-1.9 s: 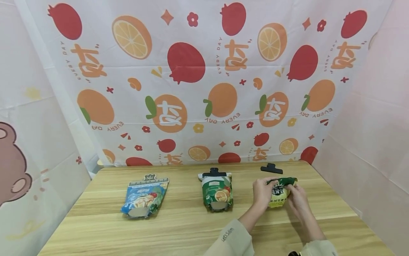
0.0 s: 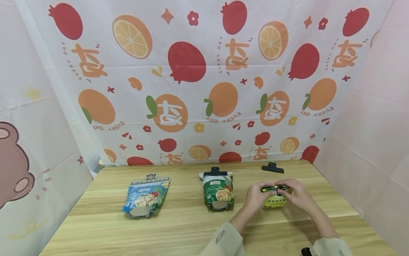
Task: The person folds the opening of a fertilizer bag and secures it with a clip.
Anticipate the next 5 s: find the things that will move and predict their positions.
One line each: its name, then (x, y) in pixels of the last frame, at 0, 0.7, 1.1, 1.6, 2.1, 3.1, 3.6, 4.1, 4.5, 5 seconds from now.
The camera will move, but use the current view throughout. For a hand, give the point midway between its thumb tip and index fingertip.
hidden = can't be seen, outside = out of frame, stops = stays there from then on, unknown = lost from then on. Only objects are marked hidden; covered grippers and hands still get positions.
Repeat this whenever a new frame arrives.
left hand: (266, 190) (264, 189) (264, 190) (260, 183) (261, 181) (263, 183) (262, 183) (262, 183) (262, 183) (258, 182)
right hand: (267, 189) (267, 189) (271, 188) (276, 182) (272, 186) (272, 180) (271, 183) (272, 184) (271, 182) (279, 178)

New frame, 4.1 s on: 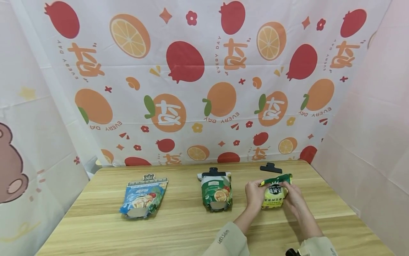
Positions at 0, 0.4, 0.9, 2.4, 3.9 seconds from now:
right hand: (270, 184) (270, 183) (277, 179) (267, 188) (265, 190)

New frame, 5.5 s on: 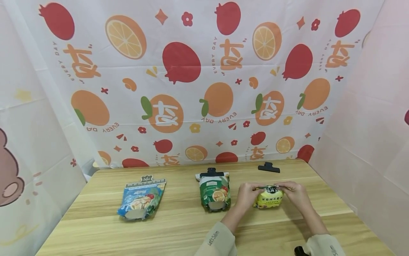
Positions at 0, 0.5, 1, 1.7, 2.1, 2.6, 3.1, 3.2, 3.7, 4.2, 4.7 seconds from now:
black bag clip: (269, 168) (269, 168) (269, 168) (269, 168) (269, 168) (269, 168) (268, 168) (268, 168) (272, 172) (272, 173) (276, 177)
right hand: (268, 188) (268, 188) (268, 188) (266, 187) (271, 170) (270, 170) (262, 172) (264, 174) (273, 179) (267, 174) (272, 177)

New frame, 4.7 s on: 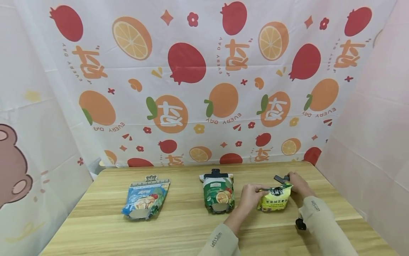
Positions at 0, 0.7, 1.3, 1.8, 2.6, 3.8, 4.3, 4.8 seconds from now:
black bag clip: (282, 179) (286, 180) (287, 166) (285, 169) (288, 178) (279, 185) (274, 186) (273, 186)
right hand: (277, 179) (276, 177) (280, 163) (280, 167) (284, 178) (273, 185) (269, 185) (267, 185)

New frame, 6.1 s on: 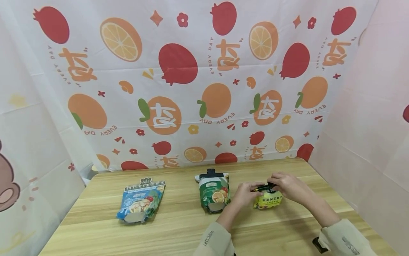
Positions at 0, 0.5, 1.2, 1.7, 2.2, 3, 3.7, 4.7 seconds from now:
yellow and green fertilizer bag: (268, 198) (269, 197) (269, 198) (269, 194) (277, 192) (275, 189) (277, 189) hidden
black bag clip: (268, 186) (272, 185) (272, 185) (271, 184) (277, 181) (272, 173) (271, 176) hidden
left hand: (255, 190) (255, 190) (252, 194) (251, 198) (258, 197) (257, 198) (265, 200) unknown
right hand: (260, 186) (264, 183) (266, 195) (266, 195) (273, 194) (273, 187) (276, 185) unknown

